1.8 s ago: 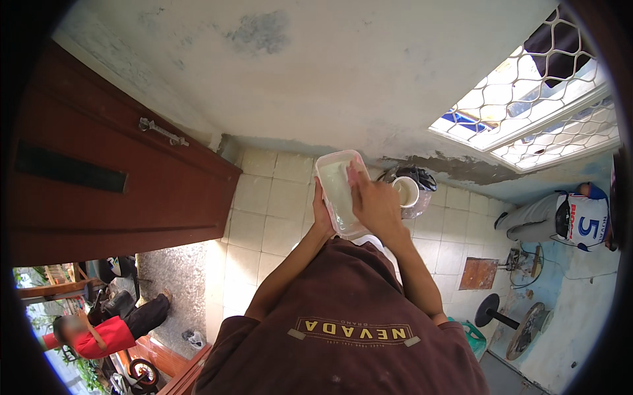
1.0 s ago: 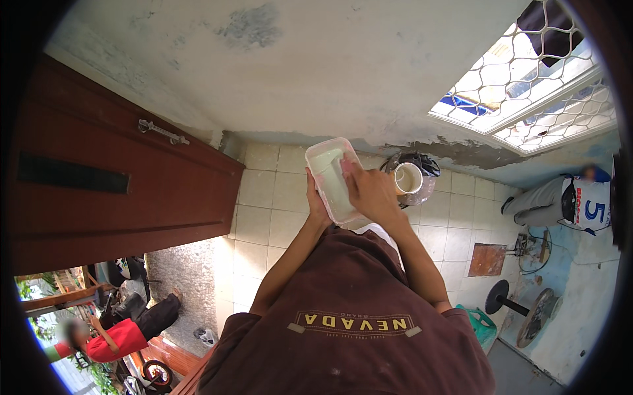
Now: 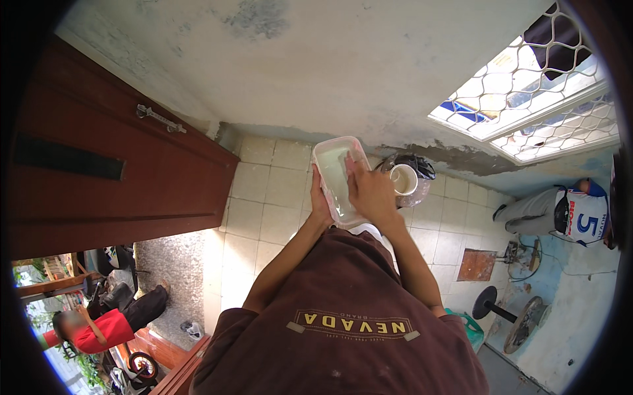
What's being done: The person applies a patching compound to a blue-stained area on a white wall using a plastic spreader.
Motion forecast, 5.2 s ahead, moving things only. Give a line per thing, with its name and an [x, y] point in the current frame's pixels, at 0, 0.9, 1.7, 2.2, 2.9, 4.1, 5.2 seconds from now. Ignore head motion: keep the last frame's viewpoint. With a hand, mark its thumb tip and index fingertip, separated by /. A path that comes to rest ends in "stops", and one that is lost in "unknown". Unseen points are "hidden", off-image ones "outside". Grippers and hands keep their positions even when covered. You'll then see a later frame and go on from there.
pink rectangular plastic tub: [341, 182] [350, 188] [350, 183] [341, 181] [336, 168] [386, 170] [385, 161]
red plastic spreader: [350, 166] [340, 182] [346, 172] [347, 154] [347, 160] [395, 154] [398, 148]
left hand: [312, 166]/[343, 156] [318, 173]/[349, 165] [318, 168]/[348, 159] [310, 162]/[341, 156] [307, 157]/[335, 145] [360, 157]/[383, 149] [359, 145]/[382, 139]
right hand: [353, 177]/[357, 170] [346, 188]/[353, 186] [351, 181]/[353, 171] [352, 165]/[354, 155] [351, 168]/[354, 159] [401, 160]/[404, 160] [406, 154]/[407, 153]

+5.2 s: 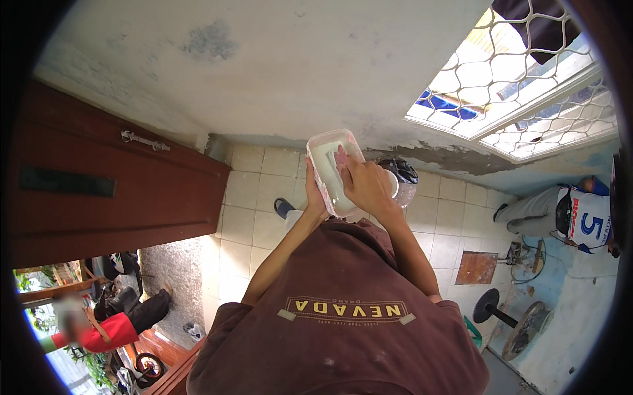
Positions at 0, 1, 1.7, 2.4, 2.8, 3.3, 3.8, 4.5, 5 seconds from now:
pink rectangular plastic tub: [336, 174] [337, 180] [317, 177] [315, 177] [278, 159] [207, 133] [194, 128] [194, 123] [192, 123]
red plastic spreader: [340, 162] [342, 169] [329, 161] [326, 157] [309, 146] [218, 102] [228, 27] [248, 11] [182, 110]
left hand: [306, 160]/[334, 150] [307, 166]/[334, 158] [287, 169]/[312, 157] [285, 164]/[314, 152] [249, 149]/[277, 137] [186, 129]/[205, 117] [175, 122]/[195, 113] [175, 118]/[195, 108] [175, 116]/[197, 105]
right hand: [349, 167]/[353, 165] [348, 178]/[351, 172] [332, 171]/[334, 160] [330, 157]/[331, 149] [320, 138]/[312, 137] [226, 97]/[221, 99] [247, 24]/[238, 20] [260, 14]/[251, 9] [183, 112]/[189, 110]

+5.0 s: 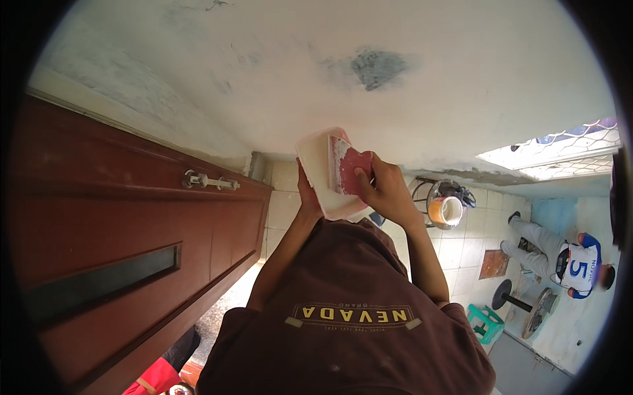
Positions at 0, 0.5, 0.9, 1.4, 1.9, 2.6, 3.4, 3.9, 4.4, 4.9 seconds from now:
pink rectangular plastic tub: [327, 173] [330, 181] [328, 176] [338, 172] [334, 169] [320, 168] [311, 177] [314, 181] [316, 176] [321, 177]
red plastic spreader: [348, 167] [330, 186] [351, 181] [353, 169] [367, 162] [378, 64] [453, 59] [399, 55] [372, 125] [426, 70]
left hand: [295, 160]/[330, 146] [296, 165]/[330, 157] [299, 161]/[331, 152] [308, 154]/[338, 147] [301, 156]/[334, 145] [285, 162]/[311, 150] [277, 172]/[302, 158] [282, 171]/[308, 158] [286, 167]/[312, 155] [288, 168]/[313, 155]
right hand: [358, 172]/[362, 169] [339, 181]/[347, 181] [365, 171]/[363, 175] [360, 174]/[363, 173] [386, 156]/[379, 155] [406, 72]/[397, 62] [470, 83]/[465, 74] [430, 62]/[415, 56] [392, 116]/[378, 121] [448, 71]/[417, 64]

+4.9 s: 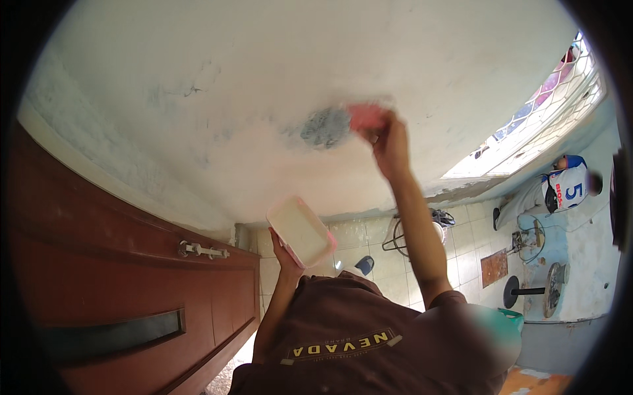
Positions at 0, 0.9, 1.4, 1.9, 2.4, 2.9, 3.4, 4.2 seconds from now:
pink rectangular plastic tub: [301, 232] [289, 241] [293, 242] [296, 240] [301, 230] [311, 231] stops
red plastic spreader: [366, 118] [366, 144] [332, 162] [267, 150] [362, 156] [330, 123] [309, 160] [315, 130]
left hand: [270, 229]/[290, 214] [262, 236]/[283, 222] [264, 237]/[284, 226] [268, 234]/[288, 222] [271, 230]/[291, 215] [282, 238]/[298, 217] [288, 246]/[299, 220] [282, 238]/[296, 214]
right hand: [384, 112]/[358, 114] [358, 146]/[353, 160] [324, 157]/[332, 159] [266, 156]/[273, 156] [367, 158]/[368, 162] [355, 123]/[347, 119] [329, 156]/[324, 157] [337, 130]/[328, 127]

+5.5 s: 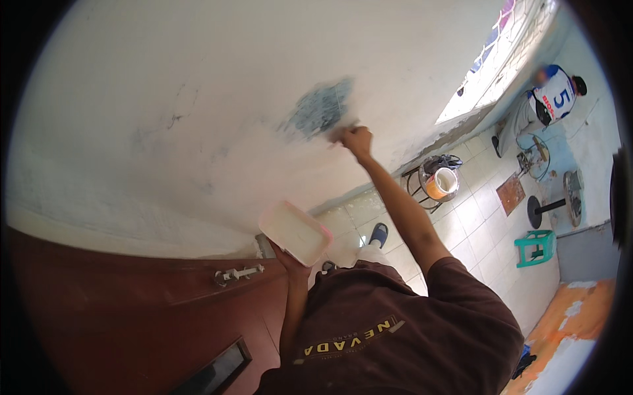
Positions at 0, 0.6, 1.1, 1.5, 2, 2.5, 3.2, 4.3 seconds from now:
pink rectangular plastic tub: [295, 232] [296, 238] [300, 236] [293, 238] [301, 237] [299, 218] [309, 215] [395, 180]
red plastic spreader: [342, 133] [360, 137] [315, 139] [259, 136] [357, 135] [313, 149] [319, 135] [401, 171]
left hand: [271, 236]/[287, 218] [269, 239]/[288, 219] [272, 238]/[289, 219] [269, 241]/[285, 222] [273, 234]/[291, 216] [270, 225]/[286, 206] [284, 226]/[294, 205] [367, 182]/[381, 163]
right hand: [343, 129]/[342, 138] [357, 132]/[356, 140] [312, 140]/[314, 140] [263, 149]/[271, 135] [376, 124]/[370, 126] [326, 143]/[317, 145] [339, 129]/[330, 129] [407, 168]/[407, 167]

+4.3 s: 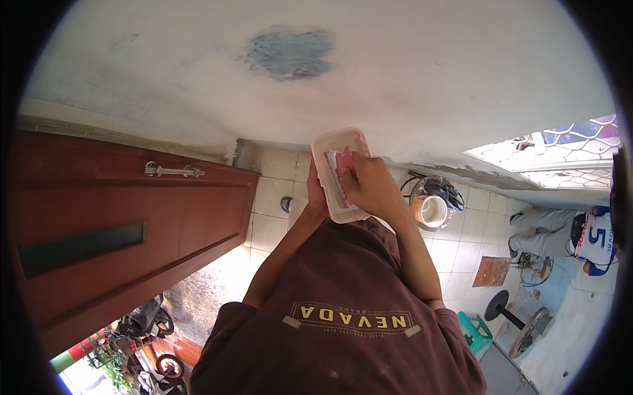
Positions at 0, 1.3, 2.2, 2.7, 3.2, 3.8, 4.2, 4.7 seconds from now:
pink rectangular plastic tub: [342, 174] [319, 179] [331, 169] [316, 175] [309, 177] [325, 171] [332, 175] [316, 172]
red plastic spreader: [341, 171] [335, 173] [340, 162] [314, 172] [311, 179] [329, 179] [342, 179] [344, 153]
left hand: [309, 156]/[341, 147] [283, 169]/[315, 154] [293, 157]/[327, 142] [288, 167]/[314, 151] [283, 166]/[311, 150] [288, 157]/[322, 149] [298, 156]/[327, 150] [281, 161]/[310, 149]
right hand: [349, 172]/[354, 171] [346, 163]/[343, 166] [345, 162]/[351, 162] [318, 171]/[324, 170] [318, 179]/[323, 174] [337, 174]/[341, 174] [352, 168]/[347, 171] [358, 146]/[347, 144]

